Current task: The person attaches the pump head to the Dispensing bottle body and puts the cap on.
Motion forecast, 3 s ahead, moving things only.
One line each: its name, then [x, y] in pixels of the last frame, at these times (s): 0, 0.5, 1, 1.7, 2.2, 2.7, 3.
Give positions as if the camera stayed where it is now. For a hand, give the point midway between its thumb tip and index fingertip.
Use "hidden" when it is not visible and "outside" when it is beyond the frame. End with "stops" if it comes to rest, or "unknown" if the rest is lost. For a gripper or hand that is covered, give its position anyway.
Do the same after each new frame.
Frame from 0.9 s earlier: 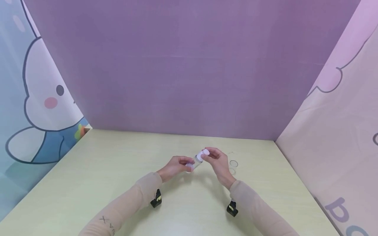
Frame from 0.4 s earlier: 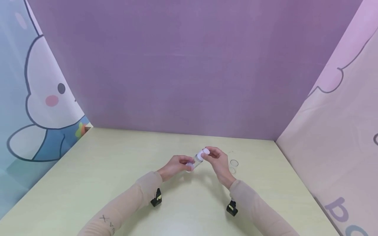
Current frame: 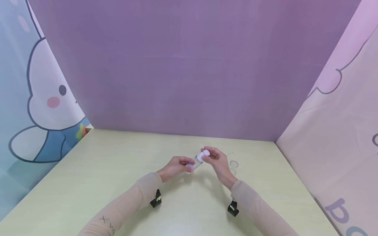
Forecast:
right hand: [202, 153] [203, 154] [201, 155] [201, 155] [202, 154] [204, 150] [216, 146]

